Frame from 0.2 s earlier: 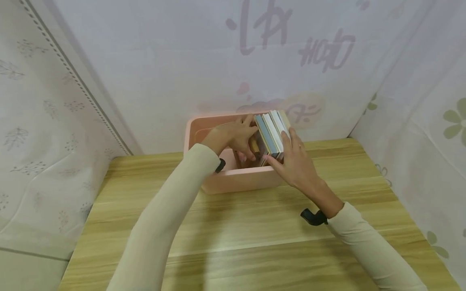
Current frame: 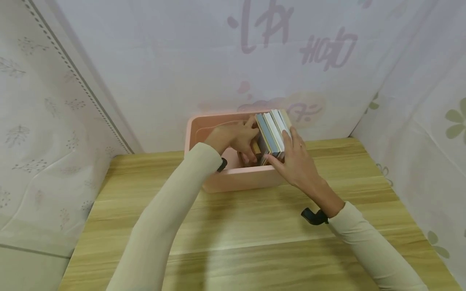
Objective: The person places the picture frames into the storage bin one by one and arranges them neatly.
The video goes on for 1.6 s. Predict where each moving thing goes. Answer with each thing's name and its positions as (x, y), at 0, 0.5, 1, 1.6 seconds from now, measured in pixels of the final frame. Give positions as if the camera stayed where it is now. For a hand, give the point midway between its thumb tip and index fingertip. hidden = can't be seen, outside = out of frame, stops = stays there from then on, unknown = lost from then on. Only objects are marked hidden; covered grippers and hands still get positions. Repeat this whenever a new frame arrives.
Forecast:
left hand: (252, 151) (252, 156) (253, 149) (252, 134)

